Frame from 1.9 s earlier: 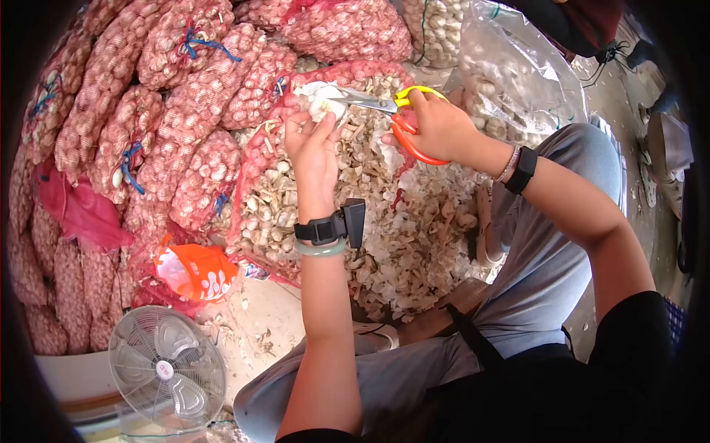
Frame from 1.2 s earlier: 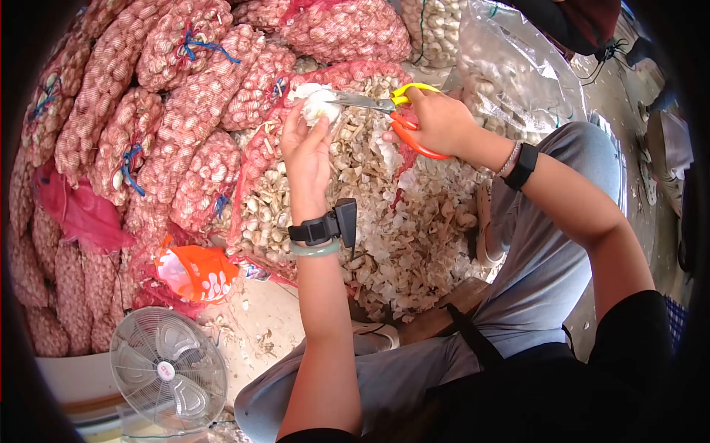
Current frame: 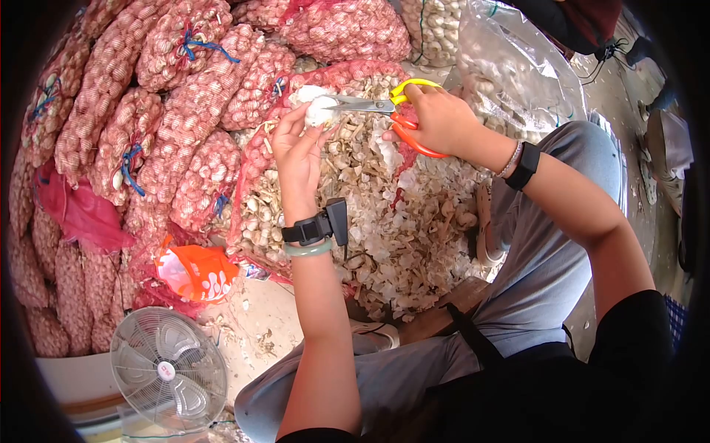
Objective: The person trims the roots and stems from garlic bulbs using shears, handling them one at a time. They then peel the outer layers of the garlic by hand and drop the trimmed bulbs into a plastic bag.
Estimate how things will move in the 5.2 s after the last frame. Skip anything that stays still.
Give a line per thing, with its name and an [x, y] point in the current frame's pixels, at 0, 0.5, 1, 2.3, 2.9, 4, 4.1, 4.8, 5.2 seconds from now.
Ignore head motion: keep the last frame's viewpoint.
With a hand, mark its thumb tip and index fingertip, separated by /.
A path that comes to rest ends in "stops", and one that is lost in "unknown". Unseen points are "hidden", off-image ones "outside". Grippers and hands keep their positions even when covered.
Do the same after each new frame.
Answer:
shears with yellow and orange handles: [392, 106] [391, 113] [391, 98] [393, 92] [405, 80] [396, 89] [397, 90] [394, 102] [391, 104]
white garlic bulb: [322, 113] [319, 119] [339, 117] [370, 115] [377, 115] [369, 117] [372, 117] [377, 119] [380, 124]
left hand: [315, 124]/[306, 104] [313, 131]/[305, 109] [328, 129]/[323, 105] [367, 116]/[355, 109] [376, 118]/[361, 113] [359, 110]/[363, 104] [363, 111]/[367, 104] [365, 111]/[362, 110] [376, 113]/[377, 114]
right hand: [387, 131]/[413, 99] [388, 135]/[408, 110] [383, 126]/[399, 106] [378, 125]/[400, 115] [390, 123]/[402, 112] [381, 119]/[395, 104] [382, 119]/[394, 100] [384, 128]/[396, 105] [386, 128]/[399, 113]

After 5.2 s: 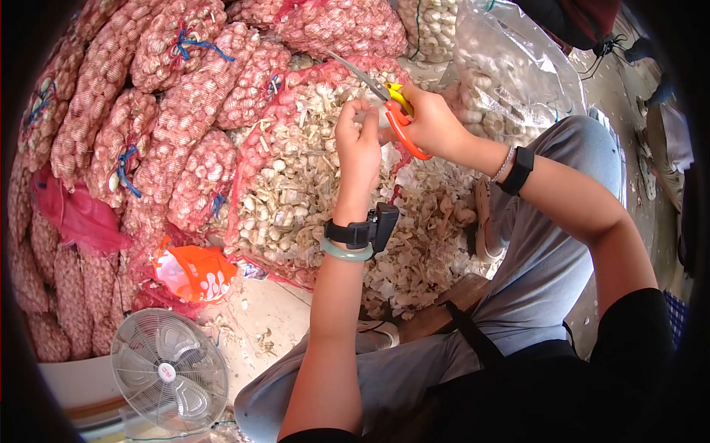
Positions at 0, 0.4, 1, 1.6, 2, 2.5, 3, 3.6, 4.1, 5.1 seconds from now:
shears with yellow and orange handles: [388, 100] [386, 92] [407, 69] [413, 69] [415, 69] [412, 71] [424, 64] [404, 74] [413, 66] [385, 112]
white garlic bulb: [377, 120] [377, 122] [382, 113] [387, 114] [384, 116] [381, 116] [377, 105] [374, 117] [373, 120] [316, 112]
left hand: [373, 108]/[374, 110] [363, 111]/[364, 115] [346, 116]/[347, 118] [381, 111]/[375, 89] [359, 104]/[361, 106] [330, 105]/[317, 103] [388, 106]/[386, 107] [393, 120]/[384, 100] [384, 123]/[377, 100] [335, 122]/[314, 93]
right hand: [383, 124]/[396, 108] [380, 135]/[397, 111] [381, 102]/[391, 98] [384, 90]/[383, 103] [386, 92]/[378, 102] [385, 92]/[376, 94] [386, 97]/[402, 95] [384, 106]/[395, 98] [394, 98]/[406, 88] [381, 148]/[408, 104]

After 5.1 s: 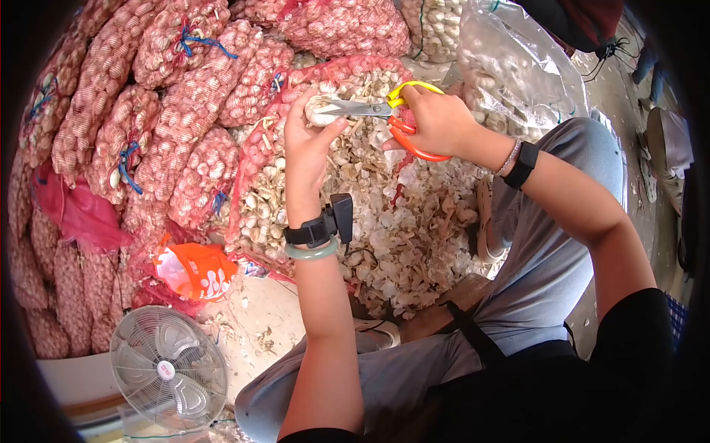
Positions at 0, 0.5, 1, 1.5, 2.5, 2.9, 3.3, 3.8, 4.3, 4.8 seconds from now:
shears with yellow and orange handles: [389, 111] [390, 110] [390, 117] [388, 116] [388, 117] [387, 122] [386, 127] [388, 122] [387, 111] [388, 113]
left hand: [340, 119]/[319, 91] [341, 119]/[315, 91] [340, 125]/[304, 95] [335, 122]/[298, 96] [352, 121]/[312, 96] [348, 115]/[313, 97] [343, 115]/[314, 102] [349, 111]/[305, 99] [337, 111]/[295, 98] [340, 111]/[298, 98]
right hand: [386, 146]/[412, 103] [385, 143]/[412, 102] [392, 136]/[409, 116] [381, 146]/[415, 125] [380, 146]/[409, 114] [377, 148]/[411, 133] [378, 148]/[411, 147] [377, 142]/[410, 134] [380, 147]/[406, 99] [379, 141]/[407, 114]

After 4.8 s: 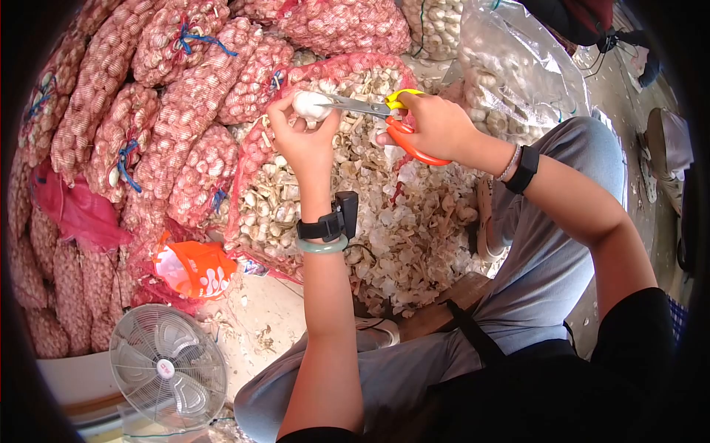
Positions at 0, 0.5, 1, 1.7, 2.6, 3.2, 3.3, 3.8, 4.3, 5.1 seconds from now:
white garlic bulb: [312, 105] [315, 106] [319, 104] [316, 108] [317, 106] [313, 111] [316, 111] [318, 113] [315, 118] [319, 120]
left hand: [340, 109]/[297, 95] [342, 108]/[299, 96] [348, 107]/[305, 92] [342, 112]/[301, 98] [347, 111]/[298, 95] [328, 106]/[308, 92] [310, 103]/[308, 92] [295, 108]/[301, 86] [295, 111]/[299, 86] [301, 116]/[304, 101]
right hand: [379, 138]/[408, 112] [378, 137]/[411, 131] [382, 139]/[410, 100] [381, 137]/[419, 134] [382, 142]/[406, 126] [383, 135]/[409, 103] [386, 139]/[408, 95] [386, 145]/[406, 99] [384, 143]/[408, 112] [384, 144]/[410, 99]

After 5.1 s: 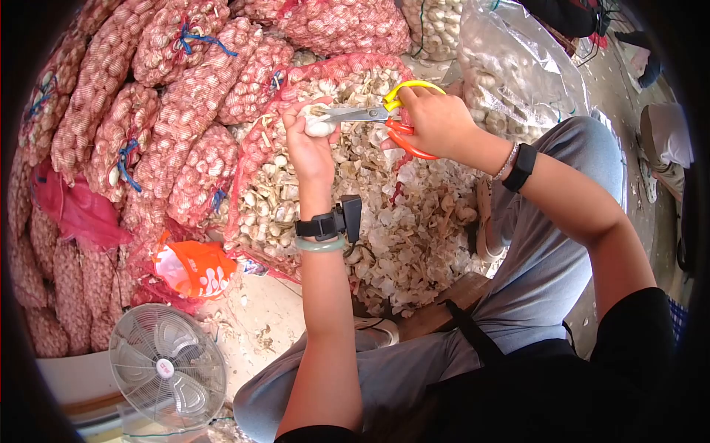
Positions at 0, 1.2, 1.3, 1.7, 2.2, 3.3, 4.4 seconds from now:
left hand: [301, 116]/[304, 101] [296, 114]/[306, 98] [299, 113]/[305, 98] [292, 108]/[296, 93] [292, 106]/[303, 90] [312, 108]/[301, 92] [335, 113]/[310, 97]
right hand: [383, 144]/[410, 99] [382, 143]/[408, 111] [386, 140]/[410, 113] [380, 141]/[406, 128] [379, 143]/[409, 116] [381, 139]/[410, 116] [384, 137]/[405, 94]

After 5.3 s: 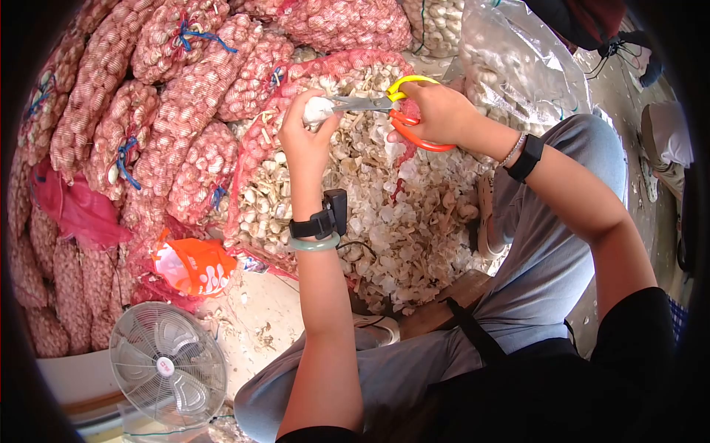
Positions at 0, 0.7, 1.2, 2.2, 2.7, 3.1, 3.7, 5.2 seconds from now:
white garlic bulb: [318, 110] [318, 106] [318, 112] [322, 119] [327, 121] [329, 119] [328, 118] [322, 113]
left hand: [337, 115]/[321, 95] [332, 114]/[321, 88] [335, 115]/[316, 86] [323, 109]/[314, 109] [305, 108]/[325, 105] [340, 130]/[327, 110] [338, 129]/[328, 108] [330, 114]/[310, 104]
right hand: [388, 138]/[403, 97] [386, 139]/[406, 109] [385, 139]/[404, 103] [387, 129]/[411, 95] [394, 127]/[406, 80] [400, 117]/[406, 78] [390, 141]/[418, 116] [389, 134]/[426, 122]

